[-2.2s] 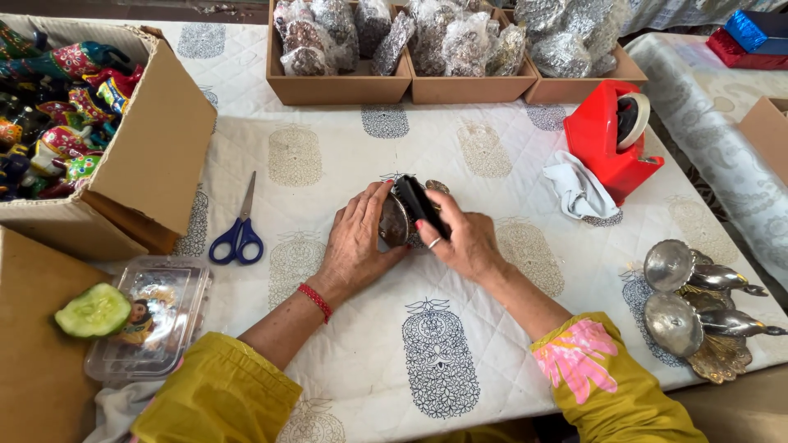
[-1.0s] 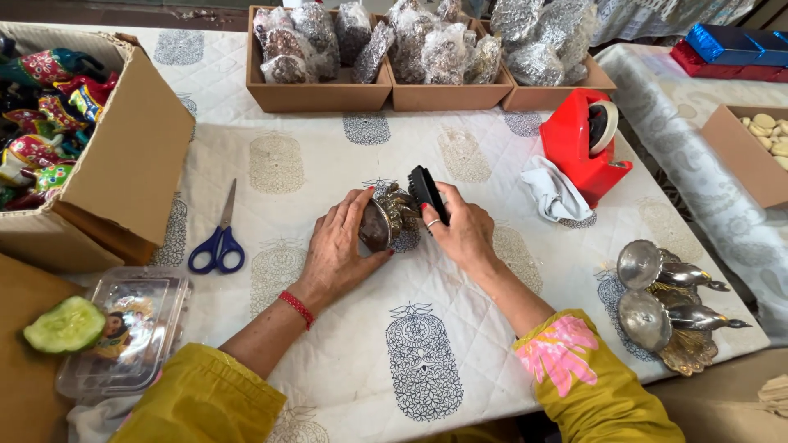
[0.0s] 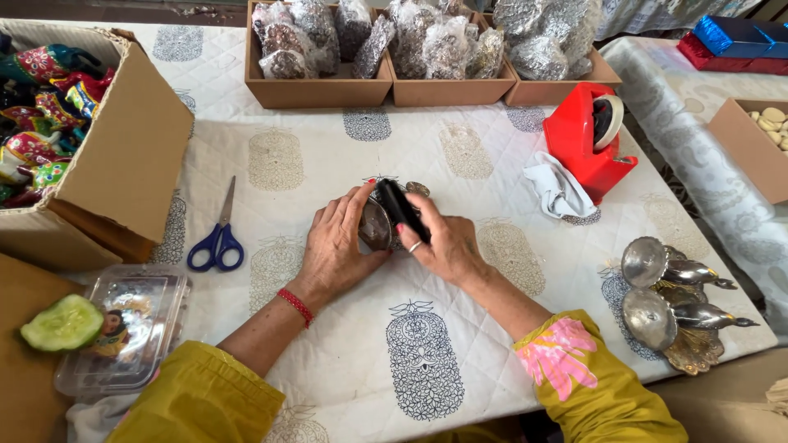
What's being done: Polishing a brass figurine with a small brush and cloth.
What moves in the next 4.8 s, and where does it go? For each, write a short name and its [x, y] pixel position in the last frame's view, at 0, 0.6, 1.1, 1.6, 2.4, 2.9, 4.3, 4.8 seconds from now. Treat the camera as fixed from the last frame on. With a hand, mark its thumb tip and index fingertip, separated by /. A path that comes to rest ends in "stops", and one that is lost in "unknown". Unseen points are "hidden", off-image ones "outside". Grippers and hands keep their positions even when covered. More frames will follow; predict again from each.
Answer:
small black brush: [401, 209] [401, 207] [401, 203] [408, 200] [419, 189] [401, 206] stops
left hand: [386, 255]/[369, 181] [380, 237]/[354, 200] [380, 250]/[359, 176] [386, 250]/[354, 178] [360, 211]/[342, 179] [380, 243]/[348, 180] [372, 250]/[356, 178] [373, 250]/[356, 179]
right hand: [405, 222]/[413, 194] [402, 227]/[410, 192] [402, 223]/[414, 188] [404, 219]/[414, 187] [416, 210]/[430, 179] [402, 223]/[408, 189] [432, 217]/[406, 193] [431, 216]/[405, 195]

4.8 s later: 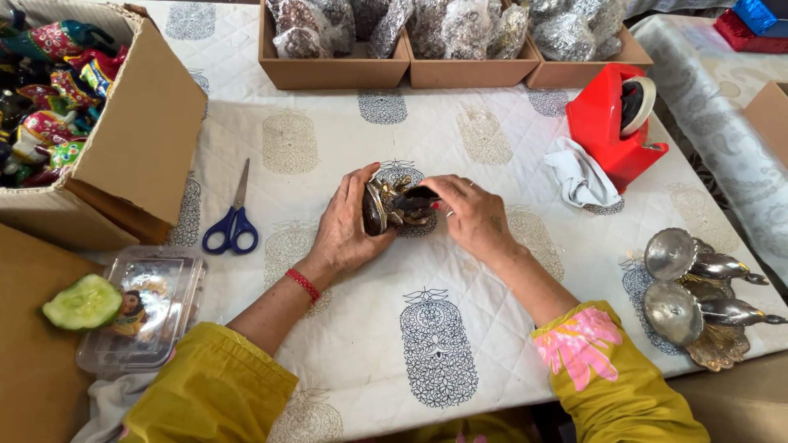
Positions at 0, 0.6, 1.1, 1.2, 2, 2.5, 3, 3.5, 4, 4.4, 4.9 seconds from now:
brass figurine: [390, 206] [394, 205] [394, 204] [391, 204] [393, 197] [397, 199] [400, 203] [399, 204] [403, 205] [410, 205] [424, 223]
small black brush: [417, 196] [428, 189] [427, 188] [411, 197] [436, 181] [410, 207] [412, 214] [409, 219] [417, 214] [453, 169] [439, 176]
left hand: [391, 236]/[375, 162] [392, 236]/[376, 163] [393, 235]/[377, 162] [393, 236]/[377, 162] [395, 214]/[359, 165] [395, 228]/[377, 162] [393, 228]/[378, 163] [393, 230]/[378, 164] [385, 199]/[376, 165] [390, 208]/[370, 162] [424, 262]/[414, 195]
right hand: [450, 203]/[425, 180] [459, 197]/[436, 175] [457, 196]/[435, 176] [445, 201]/[424, 181] [464, 190]/[445, 170] [452, 202]/[424, 185] [448, 204]/[422, 192] [451, 208]/[417, 196] [451, 206]/[418, 196] [465, 190]/[463, 164] [462, 186]/[454, 155]

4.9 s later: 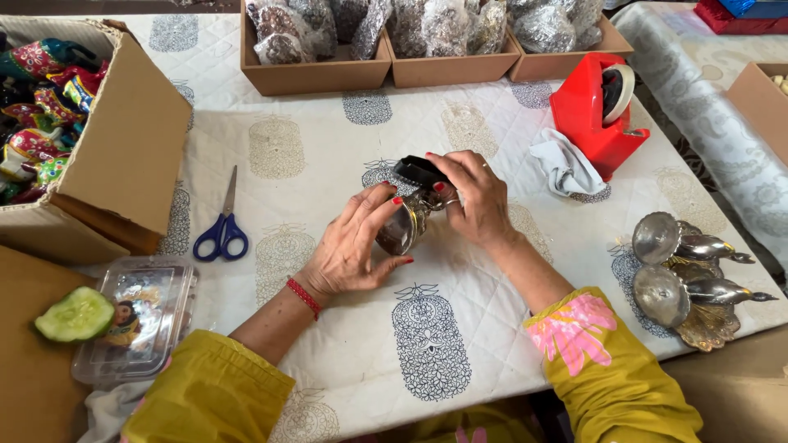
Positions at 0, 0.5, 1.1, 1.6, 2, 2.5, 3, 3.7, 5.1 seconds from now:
brass figurine: [406, 220] [403, 219] [398, 216] [395, 212] [396, 213] [396, 206] [389, 204] [384, 198] [382, 208]
small black brush: [420, 174] [422, 180] [420, 182] [424, 178] [421, 180] [438, 163] [425, 177] [438, 178] [391, 218]
left hand: [410, 259]/[394, 193] [405, 260]/[398, 198] [403, 254]/[389, 188] [401, 250]/[382, 182] [400, 251]/[380, 183] [398, 248]/[372, 177] [392, 237]/[363, 169] [385, 216]/[359, 170] [386, 240]/[372, 172]
right hand: [444, 182]/[434, 153] [451, 187]/[426, 159] [448, 186]/[433, 159] [456, 188]/[431, 161] [446, 187]/[427, 160] [464, 177]/[448, 149] [456, 190]/[436, 161] [440, 196]/[440, 172] [432, 207]/[404, 190]

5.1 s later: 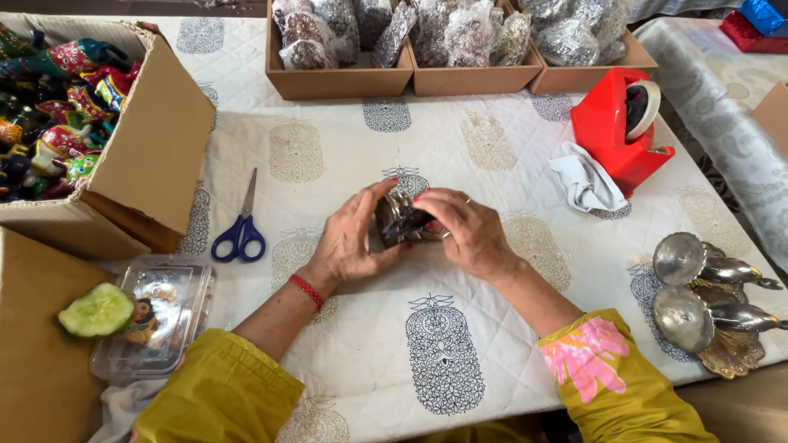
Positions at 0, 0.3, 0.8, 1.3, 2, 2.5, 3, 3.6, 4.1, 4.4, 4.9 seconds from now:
small black brush: [408, 224] [430, 193] [434, 202] [430, 198] [423, 210] [426, 211] [427, 212] [433, 206] [429, 208] [410, 230] [415, 224]
right hand: [448, 215]/[422, 197] [462, 200]/[441, 180] [465, 201]/[443, 185] [467, 204]/[442, 182] [462, 212]/[433, 192] [462, 214]/[432, 193] [468, 210]/[433, 196] [470, 205]/[438, 189] [468, 210]/[434, 190] [452, 222]/[419, 206] [452, 219]/[419, 204]

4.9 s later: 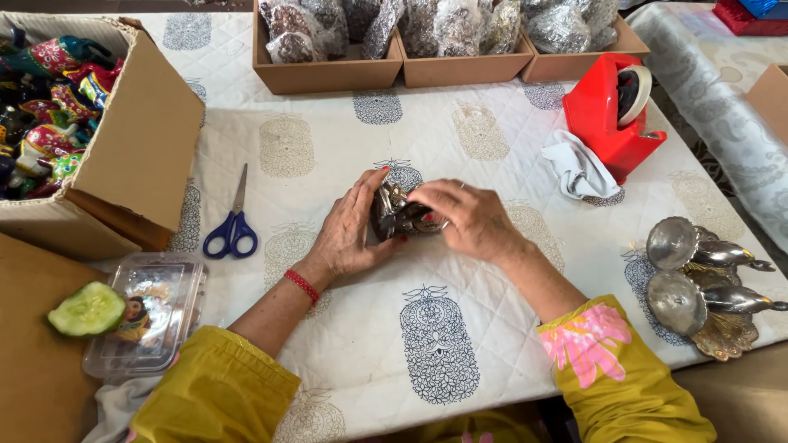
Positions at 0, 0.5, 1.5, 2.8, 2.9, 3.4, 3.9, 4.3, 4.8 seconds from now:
small black brush: [409, 215] [419, 194] [429, 199] [418, 190] [419, 192] [416, 190] [418, 190] [437, 202] [443, 208]
left hand: [396, 246]/[383, 168] [399, 242]/[381, 165] [401, 238]/[380, 171] [407, 246]/[387, 179] [407, 248]/[389, 181] [406, 249]/[390, 183] [408, 251]/[391, 180] [409, 251]/[388, 177] [408, 250]/[387, 175]
right hand: [446, 209]/[412, 194] [430, 204]/[430, 181] [428, 217]/[425, 182] [421, 210]/[421, 174] [423, 207]/[424, 170] [419, 208]/[420, 170] [422, 213]/[421, 176] [437, 222]/[428, 187] [443, 220]/[434, 189]

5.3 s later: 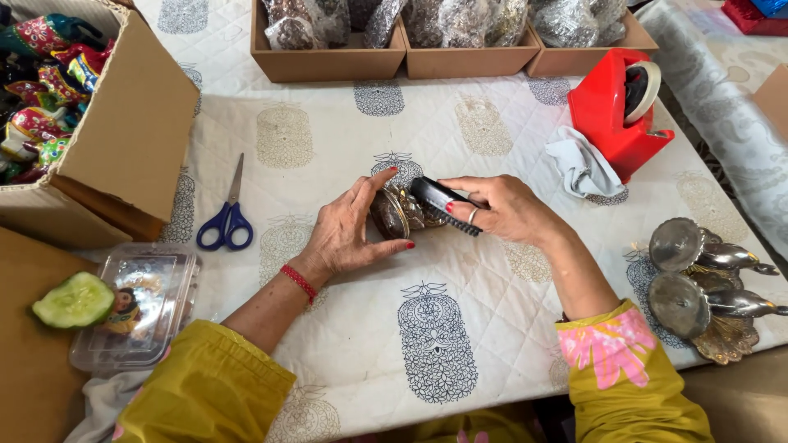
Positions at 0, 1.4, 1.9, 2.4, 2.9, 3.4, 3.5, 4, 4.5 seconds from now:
brass figurine: [401, 210] [404, 208] [406, 207] [417, 213] [402, 207] stops
small black brush: [443, 203] [435, 182] [435, 178] [438, 177] [440, 180] [430, 181] [438, 175] [435, 176] [429, 178]
left hand: [410, 248]/[392, 169] [412, 244]/[393, 171] [410, 243]/[391, 170] [409, 256]/[416, 179] [403, 237]/[377, 151] [401, 240]/[375, 150] [401, 240]/[374, 151] [400, 245]/[386, 158] [399, 246]/[384, 158]
right hand: [448, 211]/[437, 180] [445, 195]/[442, 162] [441, 196]/[442, 162] [442, 195]/[443, 159] [440, 195]/[443, 159] [431, 199]/[435, 161] [439, 193]/[444, 158] [435, 192]/[441, 158] [434, 194]/[436, 158]

